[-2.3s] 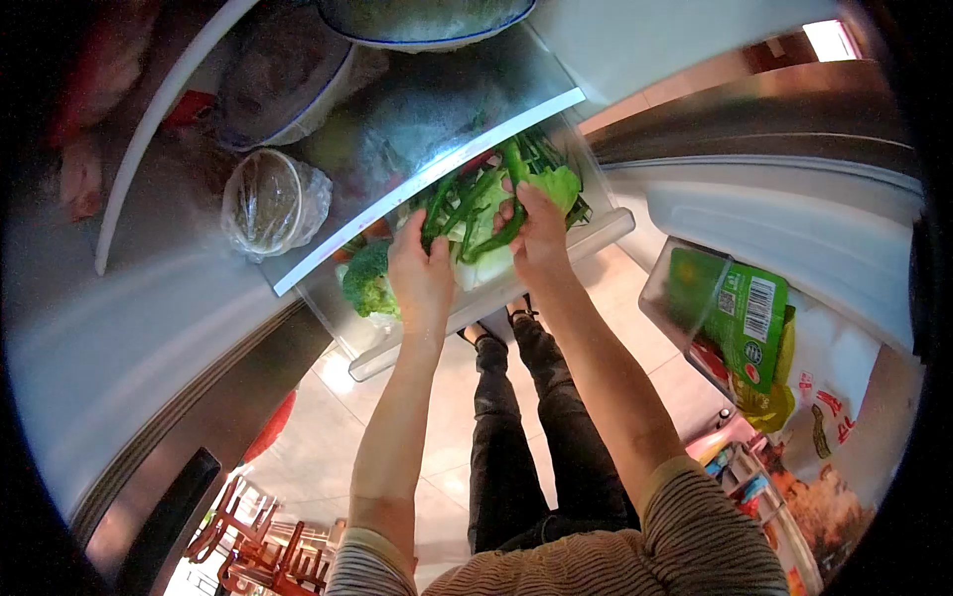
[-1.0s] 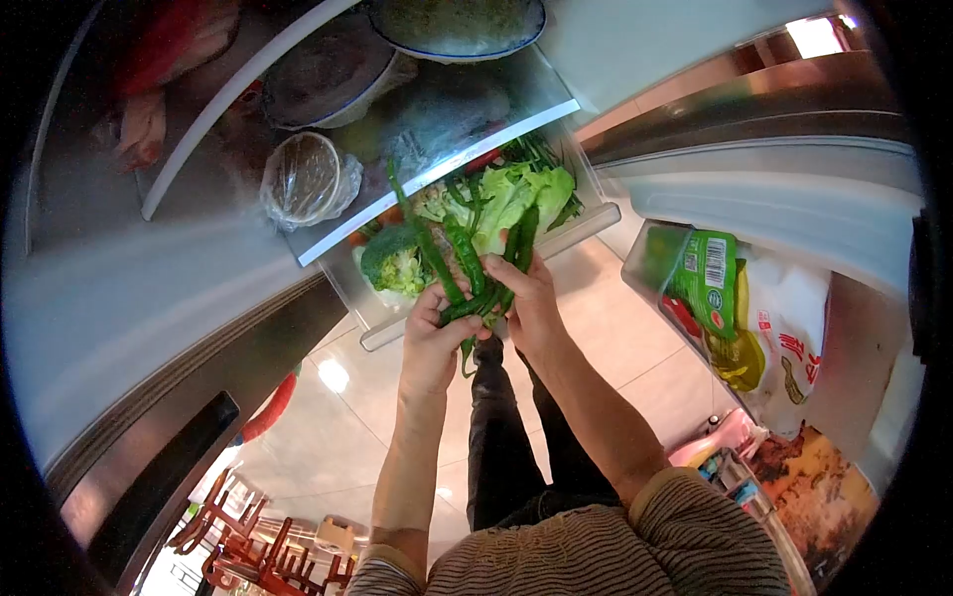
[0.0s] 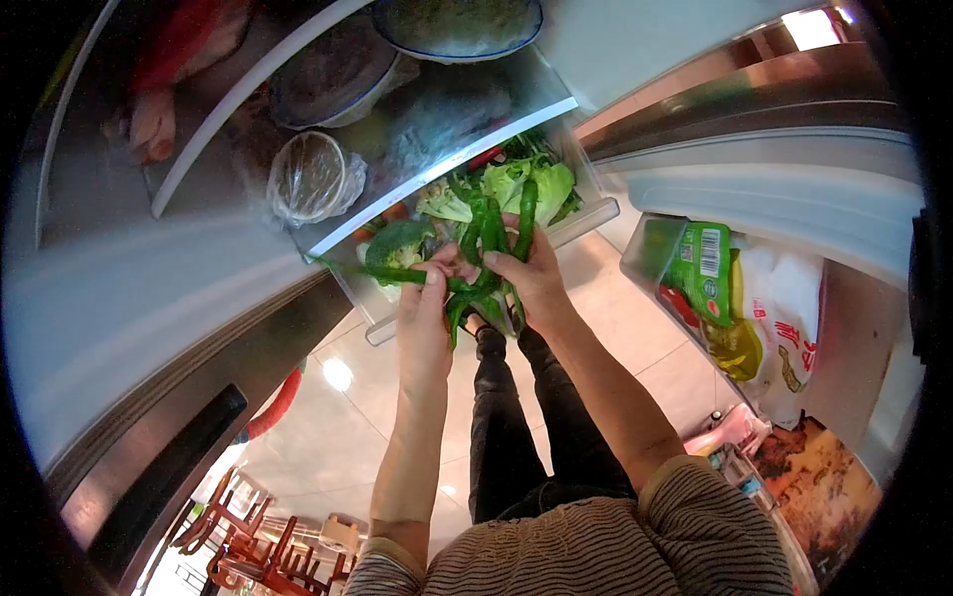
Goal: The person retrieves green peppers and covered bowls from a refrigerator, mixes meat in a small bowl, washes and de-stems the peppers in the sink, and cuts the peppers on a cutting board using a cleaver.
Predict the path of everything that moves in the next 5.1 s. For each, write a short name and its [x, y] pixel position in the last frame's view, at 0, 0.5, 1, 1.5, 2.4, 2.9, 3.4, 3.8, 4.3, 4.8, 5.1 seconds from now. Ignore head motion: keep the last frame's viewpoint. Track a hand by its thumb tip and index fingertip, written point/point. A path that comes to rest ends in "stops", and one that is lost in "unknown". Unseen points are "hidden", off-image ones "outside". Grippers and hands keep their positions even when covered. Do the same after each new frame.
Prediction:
bunch of green peppers: [479, 265] [502, 258] [481, 284] [465, 289] [437, 330] [425, 327] [408, 344] [403, 375] [422, 383] [453, 375] [445, 382]
single green pepper: hidden hidden hidden hidden [458, 188] [469, 224] [409, 314] hidden hidden hidden hidden
left hand: [437, 269]/[451, 265] [441, 284]/[441, 264] [450, 273]/[451, 261] [487, 292]/[470, 259] [465, 331]/[460, 318] [442, 319]/[443, 301] [430, 345]/[427, 321] [429, 377]/[419, 361] [445, 385]/[436, 368] [483, 385]/[474, 368] [471, 392]/[462, 374]
right hand: [489, 253]/[500, 219] [502, 255]/[508, 216] [500, 267]/[498, 232] [483, 283]/[476, 253] [468, 195]/[482, 183] [484, 265]/[486, 236] [457, 329]/[454, 319] [389, 276]/[364, 267] [447, 176]/[448, 168] [396, 164]/[394, 151] [435, 129]/[433, 120]

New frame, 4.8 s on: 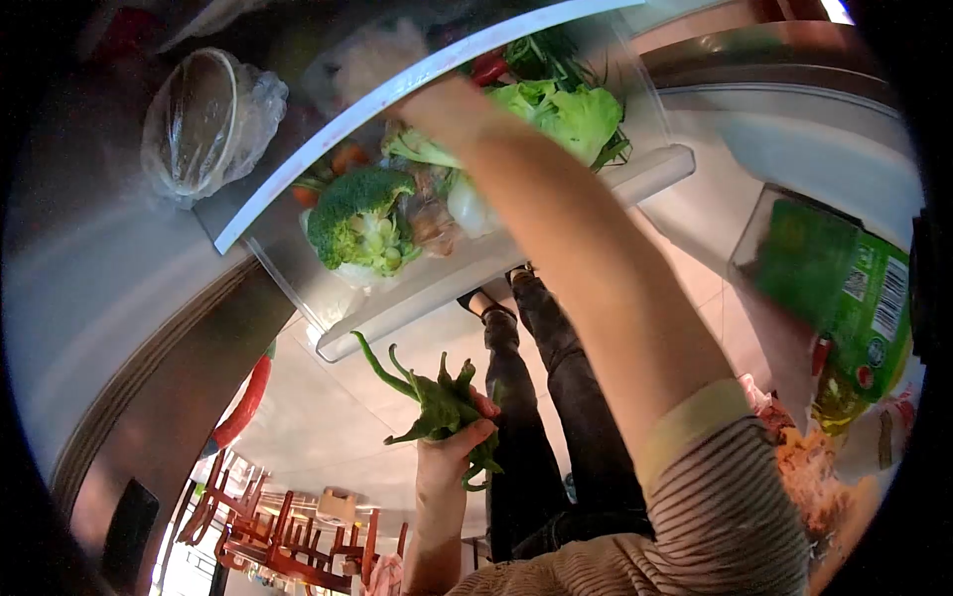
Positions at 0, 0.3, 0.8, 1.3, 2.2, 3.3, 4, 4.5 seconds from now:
bunch of green peppers: [445, 411] [435, 412] [431, 411] [400, 464] [380, 569] outside outside outside
clear crisper drawer: [466, 209] [466, 209] [466, 209] [462, 213] [419, 136] stops
left hand: [490, 425]/[476, 399] [473, 426]/[459, 398] [465, 427]/[457, 394] [435, 472]/[434, 461] [413, 579]/[405, 559] outside outside outside
right hand: [349, 89]/[347, 72] [409, 36]/[406, 26] [483, 141]/[471, 117] [468, 266]/[466, 259] [413, 321]/[407, 278] unknown

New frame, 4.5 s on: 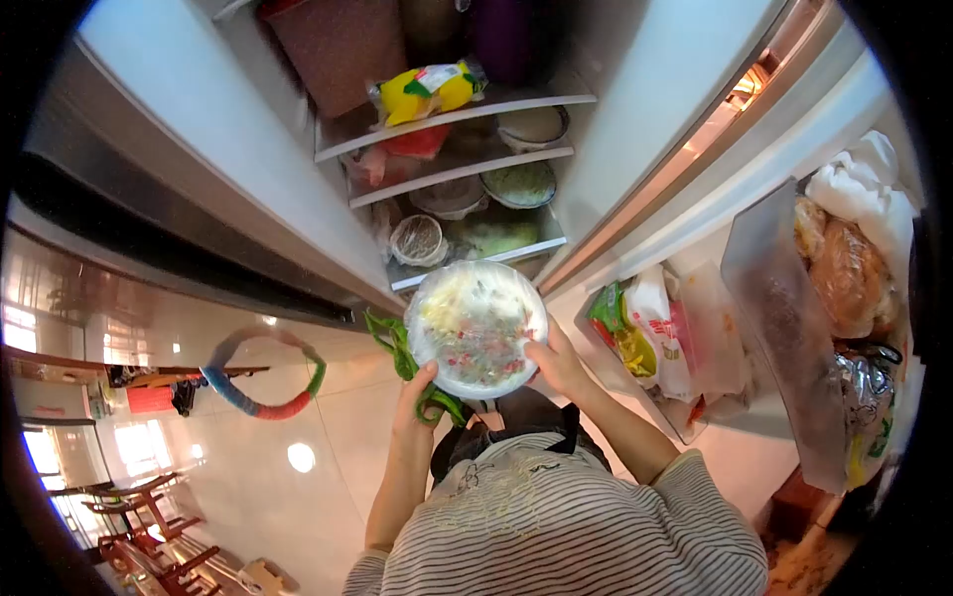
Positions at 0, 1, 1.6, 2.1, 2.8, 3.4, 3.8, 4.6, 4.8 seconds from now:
bunch of green peppers: [408, 362] [339, 473] [344, 466] [371, 509] outside outside [669, 591] outside outside
white plate of chopped chili and garlic: [476, 328] [379, 437] [385, 426] [416, 463] [543, 566] [623, 578] [654, 572] outside outside
small covered bowl of brown paste: [417, 240] [417, 239] [442, 271] [525, 373] [624, 496] [674, 516] [695, 533] outside outside
refrigerator door: [774, 313] [774, 313] [774, 313] [774, 313] [774, 313] [774, 313] [797, 310] [786, 480] [766, 521]
clear plastic wrap: [476, 325] [379, 436] [386, 425] [415, 460] [539, 562] [618, 576] [649, 571] outside outside
left hand: [429, 367]/[435, 349] [362, 477]/[358, 452] [364, 467]/[358, 447] [393, 511]/[387, 480] outside/[524, 581] outside/[616, 592] [675, 583]/[650, 580] outside outside
right hand: [527, 345]/[523, 308] [423, 257]/[444, 236] [459, 285]/[459, 255] [551, 384]/[541, 345] [656, 491]/[626, 462] [701, 506]/[671, 491] [722, 518]/[692, 513] outside outside

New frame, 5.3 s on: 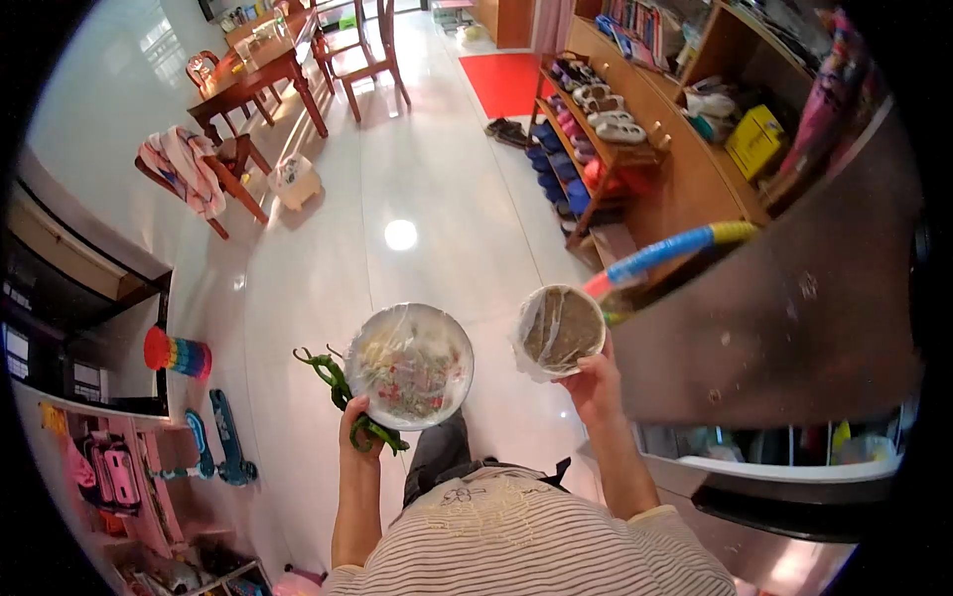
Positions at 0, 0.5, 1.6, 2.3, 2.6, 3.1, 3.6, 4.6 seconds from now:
bunch of green peppers: [344, 398] [438, 121] [443, 24] outside outside outside outside outside
white plate of chopped chili and garlic: [410, 365] [483, 121] [466, 25] outside outside outside outside outside
small covered bowl of brown paste: [560, 329] [555, 38] outside outside outside outside outside outside
refrigerator door: [774, 514] [769, 124] hidden hidden hidden hidden hidden hidden
clear plastic wrap: [410, 362] [483, 120] [466, 25] outside outside outside outside outside
left hand: [363, 398]/[373, 378] [452, 120]/[462, 124] [451, 22]/[450, 29] outside/[421, 1] outside outside outside outside
right hand: [583, 363]/[587, 315] [569, 99]/[572, 92] [500, 7]/[501, 9] outside outside outside outside outside

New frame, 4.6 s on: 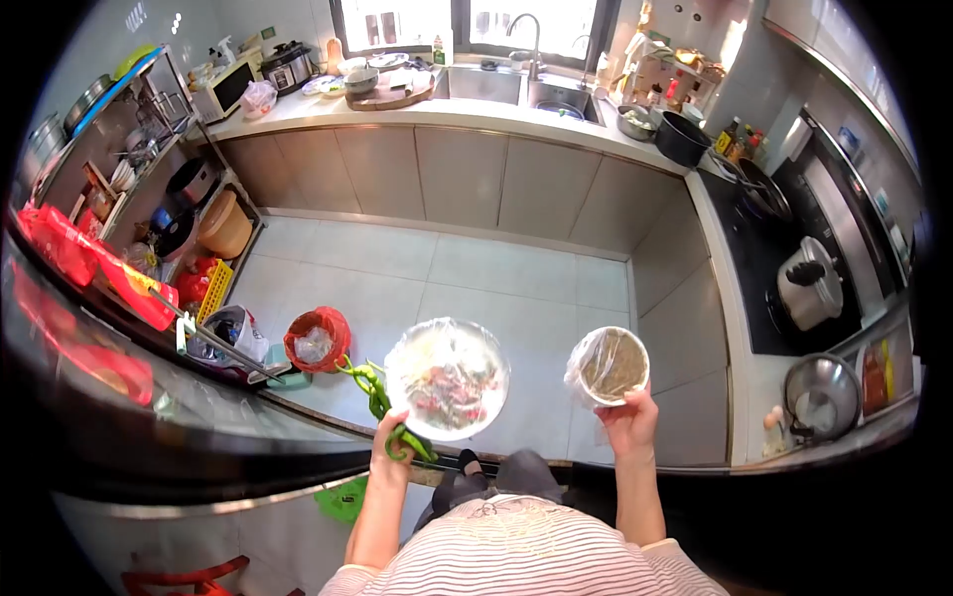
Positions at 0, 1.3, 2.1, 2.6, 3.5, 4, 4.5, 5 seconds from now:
bunch of green peppers: [381, 405] [548, 193] [569, 177] [574, 171] [429, 161] [384, 114] [386, 105] [377, 121]
white plate of chopped chili and garlic: [447, 378] [572, 207] [610, 197] [616, 182] [467, 154] [374, 144] [350, 122] [350, 122]
small covered bowl of brown paste: [610, 367] [774, 323] [787, 302] stops
clear plastic wrap: [447, 375] [559, 212] [601, 212] [606, 198] [452, 168] [373, 129] [377, 129] [390, 131]
left hand: [401, 411]/[410, 399] [559, 191]/[565, 197] [583, 181]/[587, 188] [595, 174]/[585, 171] [449, 158]/[430, 157] [395, 111]/[389, 111] [387, 107]/[380, 103] [381, 121]/[378, 120]
right hand: [631, 397]/[629, 360] [751, 373]/[760, 377] [722, 272]/[724, 275] [647, 174]/[638, 174] [494, 136]/[488, 131] [396, 129]/[394, 129] [377, 118]/[371, 123] [393, 109]/[387, 115]

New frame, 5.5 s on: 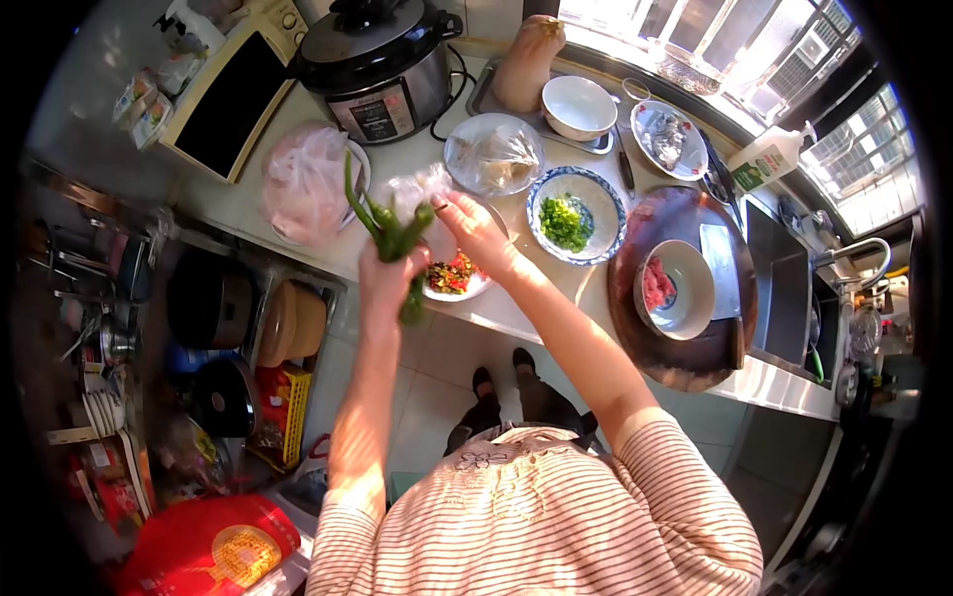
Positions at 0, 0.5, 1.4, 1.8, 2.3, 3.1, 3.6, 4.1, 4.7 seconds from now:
bunch of green peppers: [398, 243] [381, 220] [668, 386] [739, 401] [644, 363] [757, 290] [746, 299] hidden hidden
clear plastic wrap: [418, 189] [417, 166] [417, 166] [417, 166] [417, 166] hidden hidden hidden hidden
bowl of raw meat: [675, 291] [675, 291] [675, 291] [675, 291] [675, 289] [782, 433] [806, 481] [799, 525] [779, 585]
left hand: [423, 251]/[416, 230] [388, 235]/[368, 191] [682, 396]/[679, 380] [753, 416]/[745, 384] [652, 350]/[646, 337] [756, 305]/[760, 277] [760, 288]/[768, 252] [821, 402]/[826, 393] [791, 575]/[793, 578]
right hand: [445, 207]/[441, 198] [470, 231]/[461, 198] [692, 396]/[701, 387] [749, 411]/[759, 398] [701, 308]/[702, 293] [776, 460]/[784, 450] [798, 503]/[803, 497] [792, 543]/[793, 541] [766, 595]/outside

